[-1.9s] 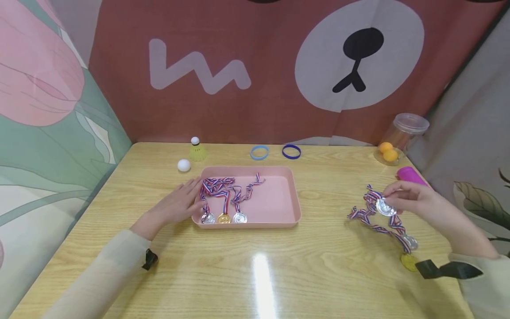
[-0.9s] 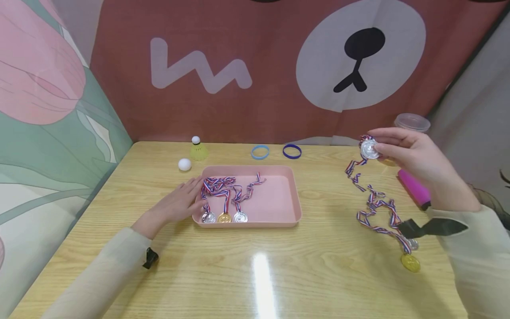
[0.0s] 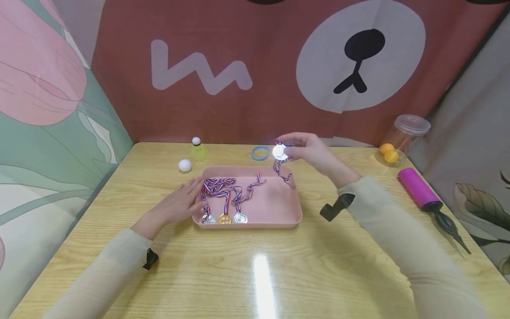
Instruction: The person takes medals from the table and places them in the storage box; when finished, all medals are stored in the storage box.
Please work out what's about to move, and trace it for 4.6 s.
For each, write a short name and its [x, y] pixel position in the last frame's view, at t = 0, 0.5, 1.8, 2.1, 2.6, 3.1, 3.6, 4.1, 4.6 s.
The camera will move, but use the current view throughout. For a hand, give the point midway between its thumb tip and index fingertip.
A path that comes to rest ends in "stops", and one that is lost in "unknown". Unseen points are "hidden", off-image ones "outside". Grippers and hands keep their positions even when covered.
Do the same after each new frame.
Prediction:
silver medal with striped ribbon: [280, 152] [263, 175] [257, 217] stops
right hand: [282, 146] [264, 170] [257, 213] [256, 215] [260, 210] [290, 193] [356, 194] [401, 221] [411, 240]

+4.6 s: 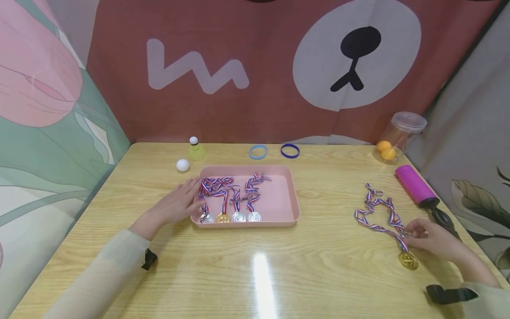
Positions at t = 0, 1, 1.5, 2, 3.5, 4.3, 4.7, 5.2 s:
silver medal with striped ribbon: [409, 241] [404, 230] [409, 201] hidden [301, 139] [274, 170] [275, 202] [272, 217]
right hand: [408, 237] [408, 229] [411, 196] unknown

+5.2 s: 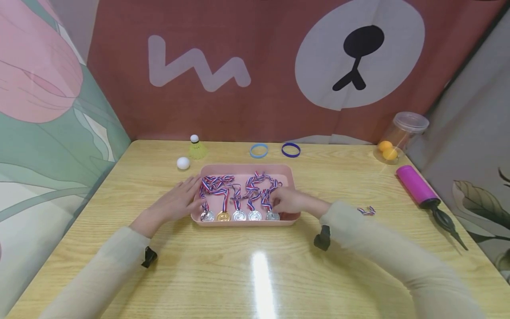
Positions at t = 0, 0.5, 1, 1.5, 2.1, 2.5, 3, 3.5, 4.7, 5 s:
gold medal with striped ribbon: [407, 261] [407, 261] [407, 261] [407, 261] [407, 261] [407, 261] [408, 263] [413, 262] [383, 181] [358, 167]
right hand: [276, 212] [273, 212] [274, 209] [298, 191] [371, 204] [397, 229] [403, 250] [407, 248] [384, 163] [359, 148]

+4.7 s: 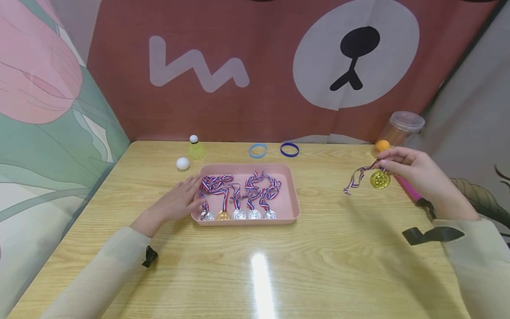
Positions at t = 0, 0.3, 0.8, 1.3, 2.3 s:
gold medal with striped ribbon: [380, 179] [356, 165] [312, 163] [292, 181] [287, 213]
right hand: [381, 161] [357, 147] [310, 147] [287, 169] [284, 201]

